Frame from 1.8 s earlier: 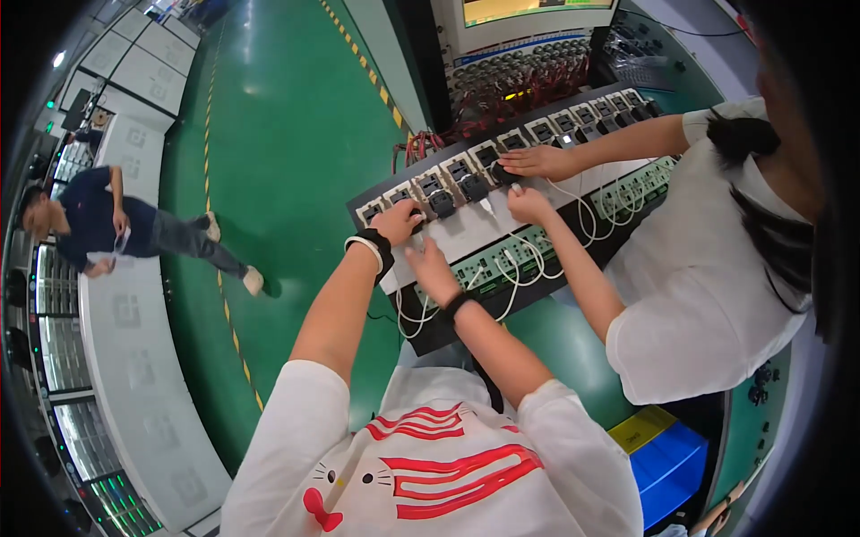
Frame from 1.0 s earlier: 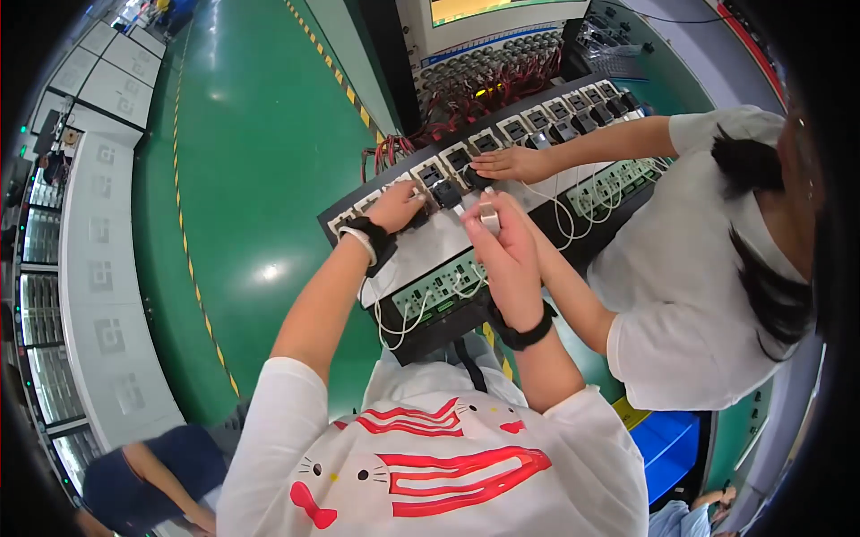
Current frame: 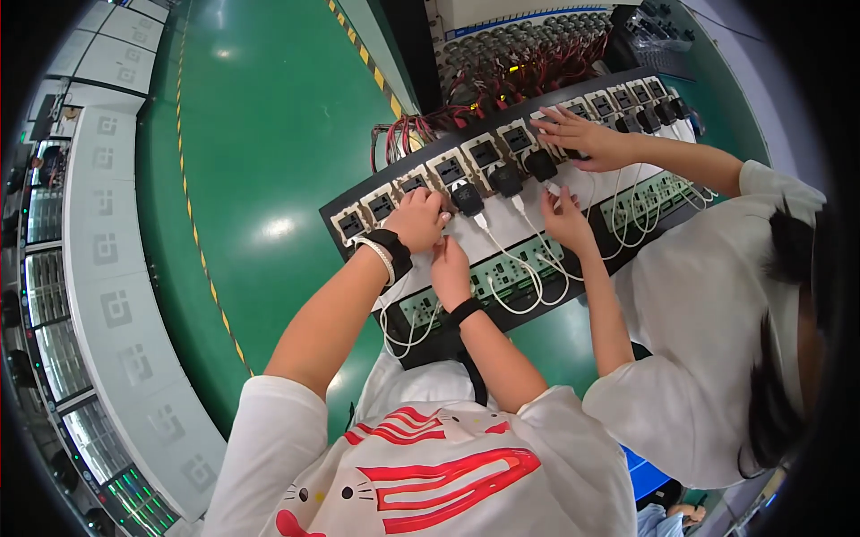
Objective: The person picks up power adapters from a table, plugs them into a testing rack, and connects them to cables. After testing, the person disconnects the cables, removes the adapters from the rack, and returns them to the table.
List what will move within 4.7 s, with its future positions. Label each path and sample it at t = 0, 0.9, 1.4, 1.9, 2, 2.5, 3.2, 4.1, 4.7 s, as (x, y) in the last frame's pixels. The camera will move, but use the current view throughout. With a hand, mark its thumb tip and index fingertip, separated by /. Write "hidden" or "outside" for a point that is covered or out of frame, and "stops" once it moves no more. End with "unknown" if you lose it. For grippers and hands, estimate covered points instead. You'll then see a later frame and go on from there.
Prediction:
white USB cable: (435, 306) (452, 272) (452, 272) (452, 272) (452, 272) (452, 272) (452, 272) (452, 272) hidden
left hand: (444, 219)/(438, 206) (451, 202)/(449, 181) (418, 244)/(408, 212) (354, 343)/(347, 343) (369, 352)/(361, 350) (384, 290)/(395, 294) (371, 296)/(382, 300) (361, 297)/(384, 292) (386, 315)/(385, 307)
right hand: (437, 237)/(434, 247) (477, 337)/(474, 338) (499, 298)/(489, 304) (497, 296)/(488, 299) (497, 296)/(488, 299) (497, 296)/(488, 300) (491, 296)/(489, 302) (492, 295)/(486, 297) (478, 288)/(473, 297)

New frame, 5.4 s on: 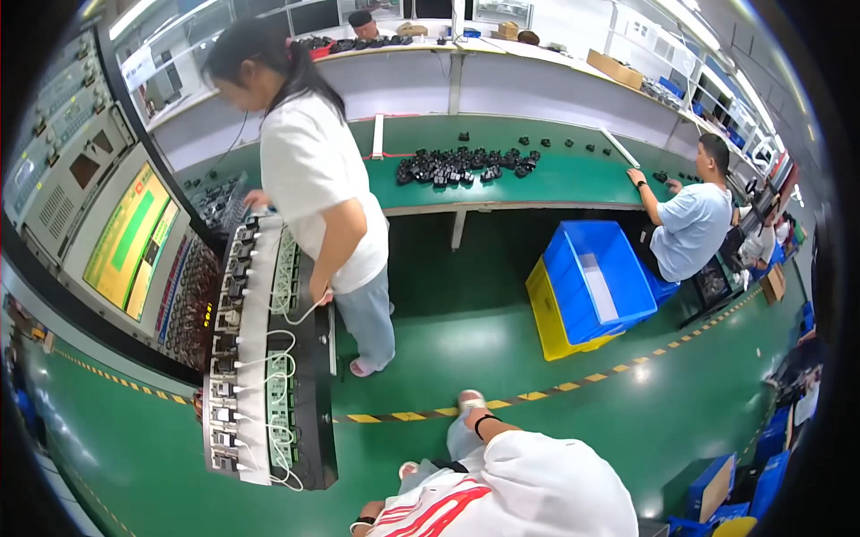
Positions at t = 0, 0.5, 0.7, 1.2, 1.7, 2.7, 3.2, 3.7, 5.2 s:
black power adapter: (589, 148) (589, 148) (589, 148) (589, 148) (589, 148) (555, 147) (559, 151) (565, 159) (395, 401)
black power adapter: (546, 142) (546, 142) (546, 142) (546, 142) (546, 142) (538, 146) (533, 146) (528, 140) (386, 428)
black power adapter: (524, 140) (524, 140) (524, 140) (524, 140) (524, 140) hidden hidden (520, 131) (387, 449)
black power adapter: (464, 136) (464, 136) (464, 136) (464, 136) (451, 148) hidden hidden (521, 158) (413, 432)
left hand: (390, 503)/(387, 503) (416, 409)/(410, 410) (488, 331)/(485, 335) (487, 151)/(484, 150) (454, 147)/(439, 142) (540, 157)/(535, 147) (533, 156)/(528, 148) (515, 140)/(520, 150) (402, 467)/(379, 439)
right hand: (468, 420)/(472, 419) (503, 365)/(503, 366) (570, 344)/(570, 348) (565, 384)/(566, 387) (589, 273)/(588, 278) (551, 152)/(553, 148) (558, 152)/(559, 149) (568, 156)/(561, 157) (384, 401)/(378, 416)

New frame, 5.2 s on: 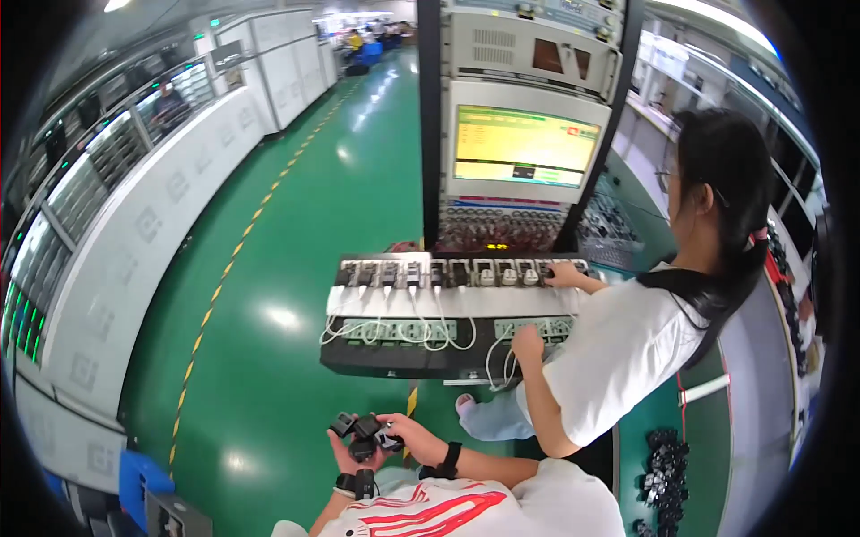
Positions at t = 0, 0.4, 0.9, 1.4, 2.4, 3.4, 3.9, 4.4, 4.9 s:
black power adapter: (390, 440) (413, 357) (495, 305) (504, 289) (491, 278) stops
black power adapter: hidden hidden (406, 335) (429, 311) (426, 305) (516, 283) stops
black power adapter: (365, 427) (376, 355) (402, 315) (423, 292) (417, 294) (459, 293) (474, 294) (539, 284) (538, 282)
black power adapter: (343, 424) (355, 343) (386, 297) (407, 276) (399, 283) (443, 281) (450, 285) (450, 294) (476, 296)
black power adapter: (361, 448) (360, 364) (384, 306) (410, 277) (404, 283) (444, 275) stops
left hand: (327, 432)/(360, 418) (338, 347)/(371, 345) (371, 301)/(401, 305) (390, 282)/(421, 285) (385, 288)/(413, 290) (426, 281)/(453, 287) (438, 284)/(463, 290) (441, 296)/(457, 302) (465, 319)/(462, 296)
right hand: (390, 430)/(378, 422) (424, 354)/(422, 352) (509, 311)/(507, 302) (508, 280)/(508, 292) (423, 316)/(430, 297) (507, 283)/(525, 268) (479, 295)/(485, 289) (536, 286)/(547, 276) (482, 290)/(490, 281)

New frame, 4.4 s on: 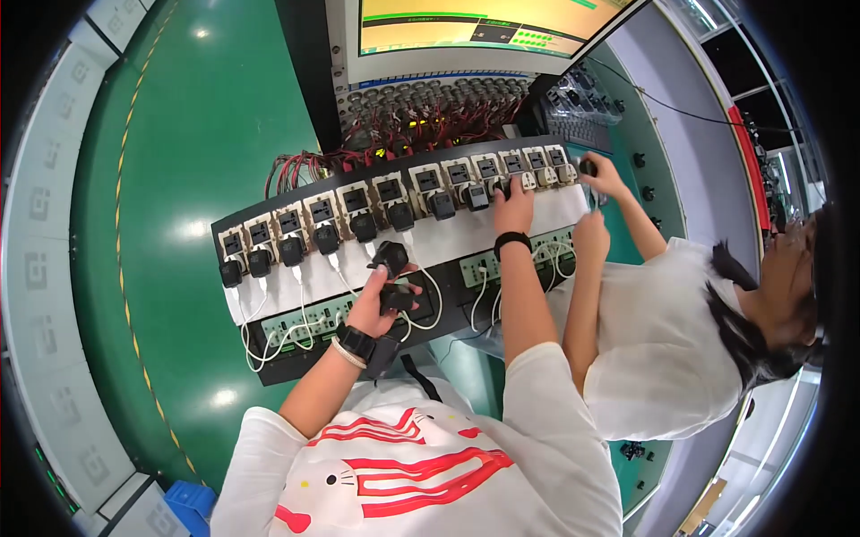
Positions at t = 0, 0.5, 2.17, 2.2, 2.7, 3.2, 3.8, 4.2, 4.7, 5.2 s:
black power adapter: (390, 256) (431, 252) (536, 186) stops
black power adapter: (396, 297) (401, 283) (566, 181) (570, 184) (561, 176) stops
white USB cable: (479, 299) (479, 299) (479, 299) (479, 299) (479, 299) (479, 299) (472, 327) (490, 288) (420, 282) (409, 275)
left hand: (378, 266)/(401, 255) (420, 287)/(405, 245) (390, 278)/(396, 269) (385, 282)/(392, 275) (382, 296)/(389, 290) (375, 293)/(383, 290) (420, 228)/(424, 224) (445, 209)/(446, 194) (439, 208)/(441, 195) (437, 208)/(440, 197)
right hand: (500, 191)/(514, 175) (440, 246)/(445, 219) (567, 183)/(570, 178) (567, 184)/(570, 178) (556, 176)/(563, 167) (548, 188)/(560, 170) (477, 333)/(474, 310) (502, 247)/(499, 248) (446, 230)/(440, 237) (439, 231)/(434, 239)

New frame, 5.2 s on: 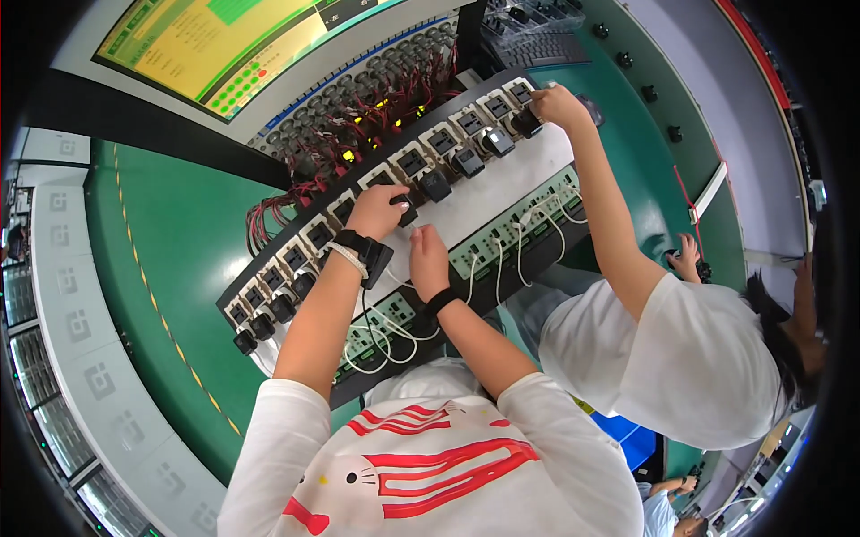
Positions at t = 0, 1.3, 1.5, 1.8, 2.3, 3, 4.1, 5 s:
white USB cable: (403, 283) (424, 286) stops
white USB cable: (472, 282) (472, 282) (505, 273) (489, 332) (469, 274) (454, 274) (455, 262) (455, 262)
white USB cable: (499, 275) (499, 275) (499, 275) (499, 275) (499, 275) (499, 275) (521, 248) (502, 198)
left hand: (405, 207)/(405, 191) (400, 207)/(401, 192) (403, 206)/(403, 190) (427, 188)/(418, 167) (440, 181)/(431, 168) (437, 183)/(431, 172) (437, 180)/(431, 170) (464, 164)/(460, 148)
right hand: (415, 231)/(414, 239) (432, 232)/(443, 223) (490, 287)/(494, 276) (492, 319)/(488, 313) (466, 206)/(455, 220) (450, 211)/(443, 229) (498, 276)/(508, 261) (498, 185)/(479, 197)

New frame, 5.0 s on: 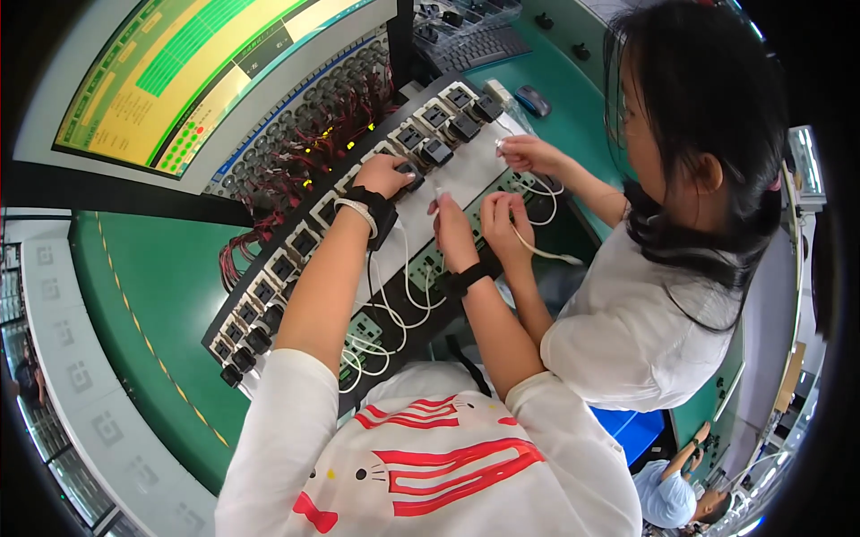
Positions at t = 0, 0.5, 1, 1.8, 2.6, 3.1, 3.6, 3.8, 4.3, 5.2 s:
black power adapter: hidden hidden hidden (285, 303) (343, 402) (322, 444) (266, 357) (304, 314) (317, 320) (317, 320)
black power adapter: hidden hidden hidden (271, 321) (271, 321) (271, 321) (281, 329) (286, 332) (297, 341) (312, 428)
white USB cable: (438, 208) (425, 201) (421, 200) hidden (416, 280) stops
white USB cable: hidden hidden hidden (317, 331) (354, 363) (328, 402) (357, 357) (348, 356) (351, 361) (358, 369)
white USB cable: hidden hidden hidden (309, 363) (309, 363) (309, 363) (309, 363) (309, 363) (317, 365) (331, 390)
left hand: (407, 178)/(403, 162) (410, 180)/(405, 164) (409, 182)/(402, 166) (378, 326)/(375, 304) (344, 394)/(341, 377) (328, 439)/(319, 425) (282, 357)/(275, 336) (314, 317)/(309, 293) (306, 358)/(302, 345) (312, 431)/(314, 410)
right hand: (440, 194)/(424, 208) (431, 200)/(425, 213) (429, 199)/(428, 212) (391, 247)/(387, 235) (351, 388)/(355, 380) (337, 435)/(338, 431) (382, 353)/(384, 358) (373, 354)/(369, 353) (329, 364)/(324, 341) (327, 420)/(334, 419)

